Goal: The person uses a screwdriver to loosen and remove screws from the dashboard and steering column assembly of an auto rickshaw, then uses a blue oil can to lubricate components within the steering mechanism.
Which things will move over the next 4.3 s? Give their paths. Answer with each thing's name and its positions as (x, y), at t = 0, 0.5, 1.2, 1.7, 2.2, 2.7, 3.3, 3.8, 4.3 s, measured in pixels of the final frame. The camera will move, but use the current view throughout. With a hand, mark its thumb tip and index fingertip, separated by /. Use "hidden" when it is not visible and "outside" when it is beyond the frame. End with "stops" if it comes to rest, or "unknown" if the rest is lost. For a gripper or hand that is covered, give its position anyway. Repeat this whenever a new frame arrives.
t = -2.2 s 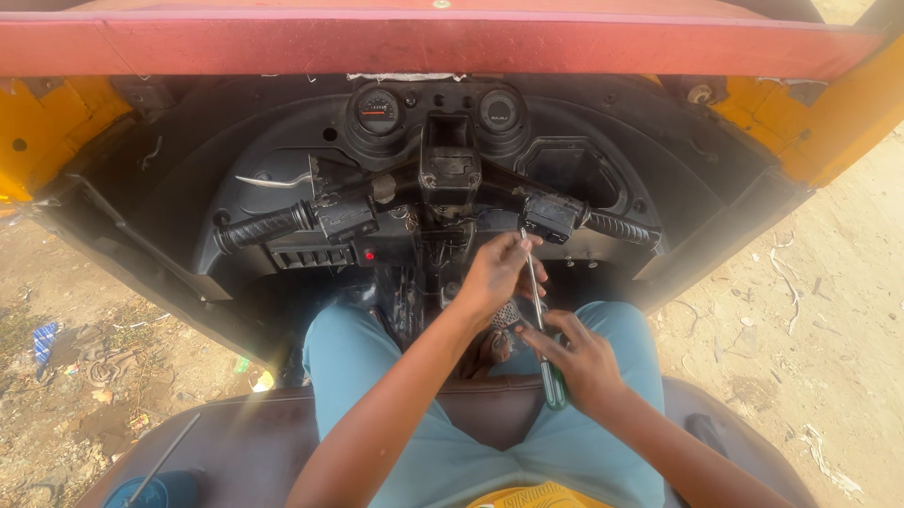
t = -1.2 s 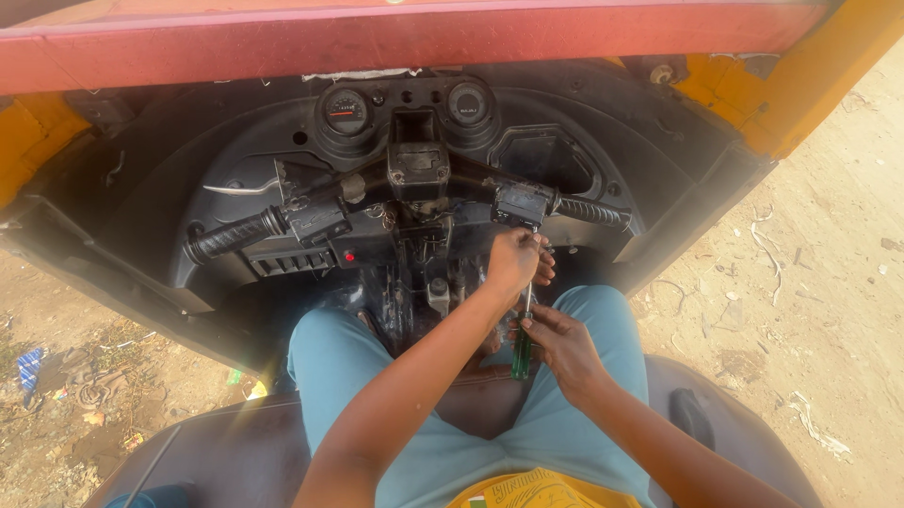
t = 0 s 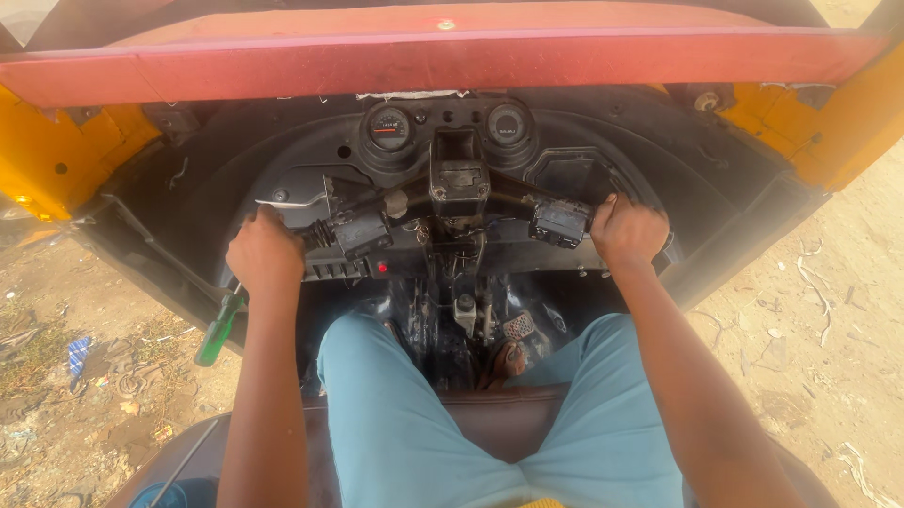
green-handled screwdriver: (229, 310) (228, 341) (227, 386) (236, 370) (246, 354) (257, 337) (206, 335) (412, 316) (569, 290)
black steering handlebar: (459, 188) (500, 204) (475, 202) (475, 172) (484, 182) (495, 176) (473, 185) stops
left hand: (283, 228)/(277, 226) (384, 342)/(380, 328) (347, 295)/(345, 301) (394, 344)/(381, 332) (421, 316)/(405, 307) (366, 280)/(347, 303) (100, 250)/(221, 269) (242, 235)/(365, 229) (312, 300)/(384, 305)
right hand: (611, 198)/(613, 210) (636, 146)/(637, 145) (617, 160)/(621, 164) (619, 79)/(614, 63) (605, 77)/(603, 68) (626, 131)/(627, 132) (578, 184)/(574, 175) (425, 378)/(425, 364) (581, 325)/(574, 329)

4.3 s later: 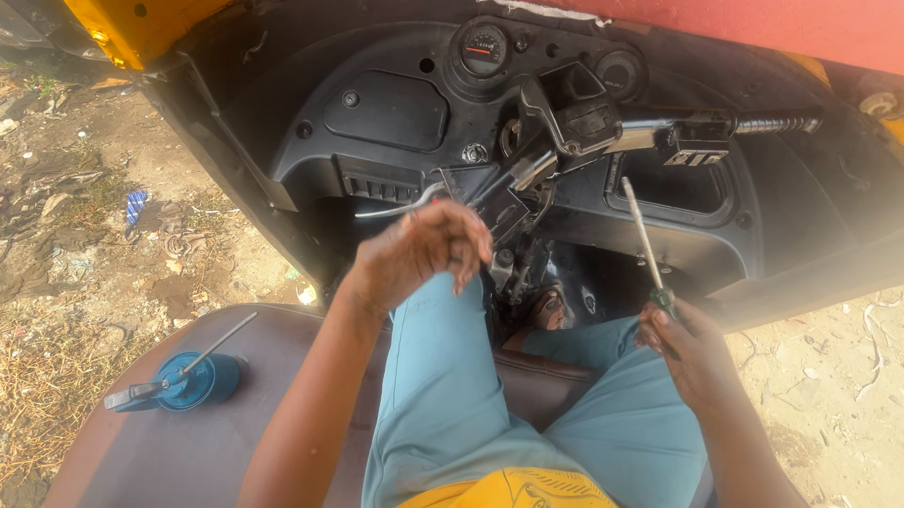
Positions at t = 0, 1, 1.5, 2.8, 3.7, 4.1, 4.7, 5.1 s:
green-handled screwdriver: (654, 272) (635, 365) (628, 341) (667, 346) (728, 232) stops
left hand: (404, 213)/(474, 238) (573, 232)/(603, 256) (414, 243)/(443, 225) (604, 271)/(629, 284) (698, 185)/(704, 189) (710, 192)/(714, 190) (706, 185)/(717, 188) (706, 183)/(715, 189)
right hand: (657, 312)/(646, 315) (637, 392)/(635, 409) (626, 367)/(611, 377) (666, 363)/(658, 382) (739, 259)/(716, 263) stops

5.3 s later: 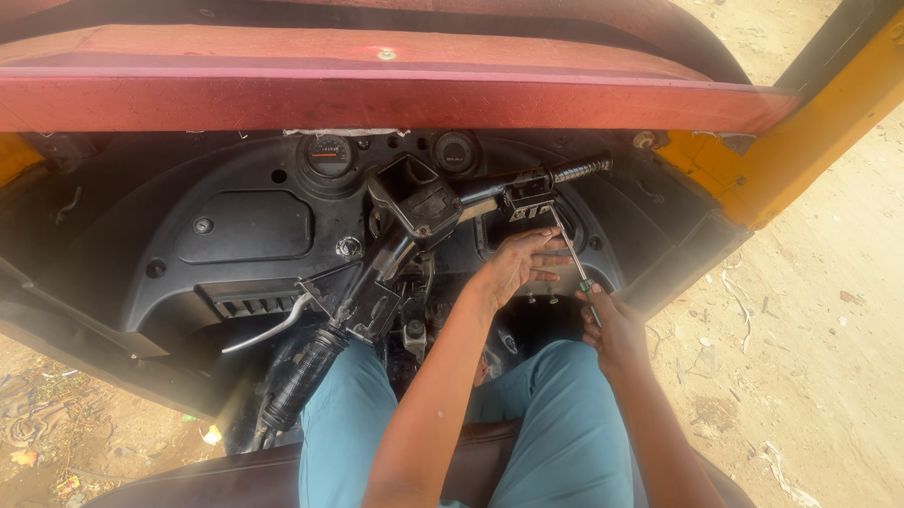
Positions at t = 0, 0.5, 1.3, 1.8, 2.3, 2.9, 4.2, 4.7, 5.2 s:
left hand: (545, 232)/(560, 230) (550, 236)/(560, 232) (564, 262)/(559, 242) (560, 262)/(567, 244) (560, 262)/(572, 245) (572, 256)/(584, 260) (554, 226)/(565, 216) (557, 213)/(564, 209) (548, 206)/(560, 202)
right hand: (595, 286)/(580, 299) (593, 287)/(572, 298) (591, 282)/(574, 291) (592, 279)/(579, 287) (589, 279)/(583, 288) (573, 274)/(569, 294) (568, 297)/(564, 302) (585, 283)/(577, 297) (588, 264)/(584, 293)

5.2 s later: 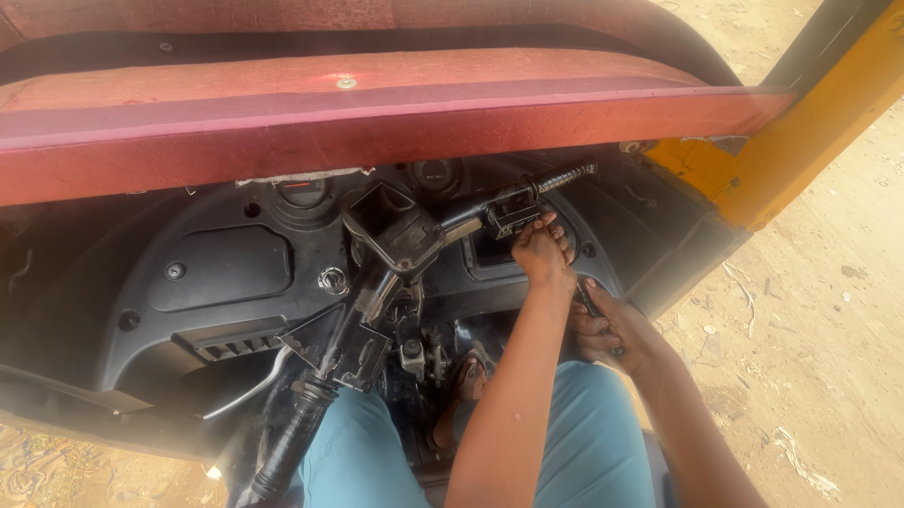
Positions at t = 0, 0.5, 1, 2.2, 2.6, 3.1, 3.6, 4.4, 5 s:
green-handled screwdriver: (578, 286) (564, 287) (541, 305) (532, 305) (534, 298) (539, 310) (537, 291) (534, 310) (570, 331)
left hand: (542, 220)/(554, 216) (535, 230)/(545, 225) (512, 234)/(530, 235) (512, 239)/(526, 238) (505, 248)/(520, 240) (510, 248)/(524, 239) (524, 264)/(542, 267) (504, 276)/(520, 280) (373, 423)/(352, 405)
right hand: (589, 282)/(588, 314) (575, 285)/(574, 322) (548, 306)/(548, 335) (536, 306)/(538, 334) (540, 303)/(543, 326) (557, 319)/(554, 351) (552, 307)/(556, 342) (544, 325)/(550, 356) (570, 354)/(580, 380)

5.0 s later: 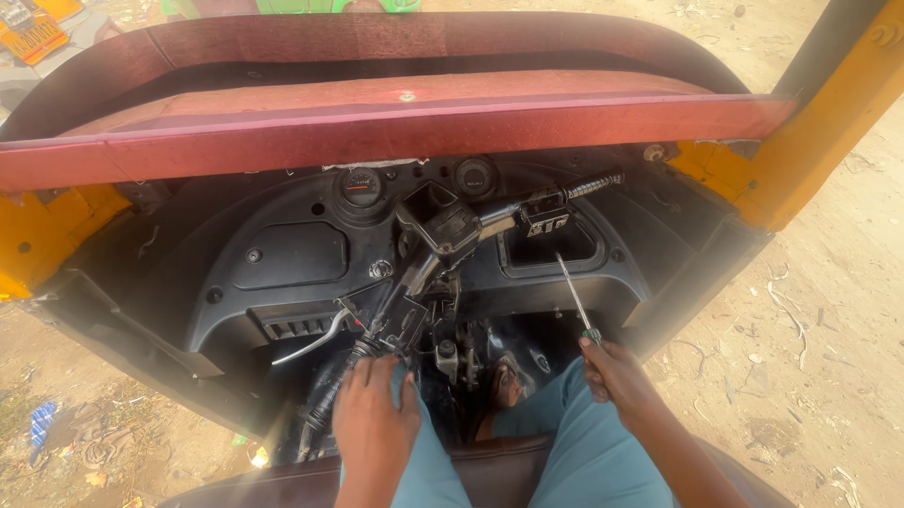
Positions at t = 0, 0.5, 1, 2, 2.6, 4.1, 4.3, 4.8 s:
green-handled screwdriver: (585, 320) (559, 340) (501, 392) (414, 376) (411, 373) (412, 374) (411, 373) (405, 377)
black steering handlebar: (453, 229) (455, 238) (424, 251) (422, 258) stops
left hand: (408, 374)/(392, 358) (359, 366)/(342, 363) (284, 331)/(265, 311) (401, 346)/(395, 335) (405, 351)/(393, 336) (408, 357)/(394, 337) (407, 356)/(394, 337) (385, 339)/(394, 331)
right hand: (584, 340)/(593, 364) (563, 365)/(576, 389) (513, 415)/(528, 436) (427, 381)/(432, 416) (427, 379)/(432, 415) (426, 381)/(434, 415) (426, 381)/(436, 414) (416, 390)/(418, 424)

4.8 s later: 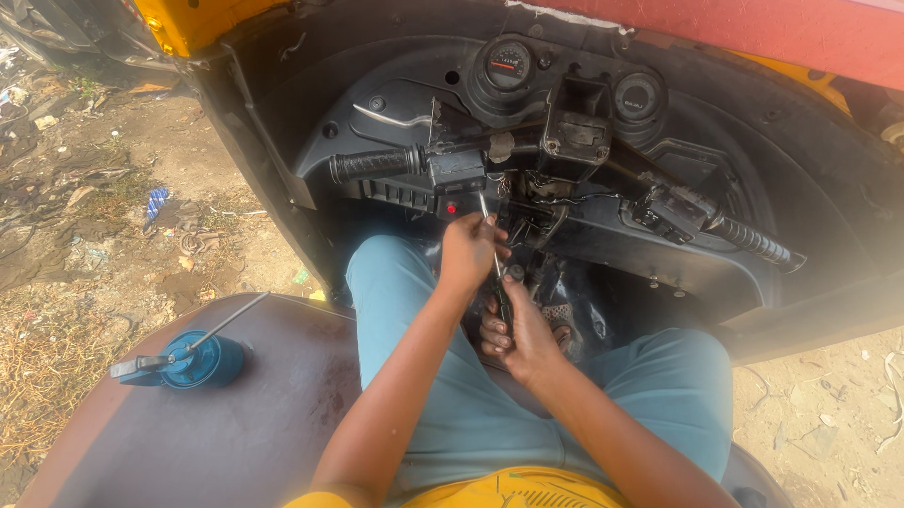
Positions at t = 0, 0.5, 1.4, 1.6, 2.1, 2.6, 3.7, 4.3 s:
left hand: (490, 221)/(499, 219) (482, 206)/(493, 197) (485, 206)/(490, 195) (492, 202)/(497, 195) (504, 205)/(508, 215) (490, 206)/(497, 210) stops
right hand: (507, 278)/(498, 310) (499, 280)/(488, 309) (509, 278)/(499, 308) (519, 276)/(513, 306) (530, 279)/(528, 311) (517, 273)/(514, 303) stops

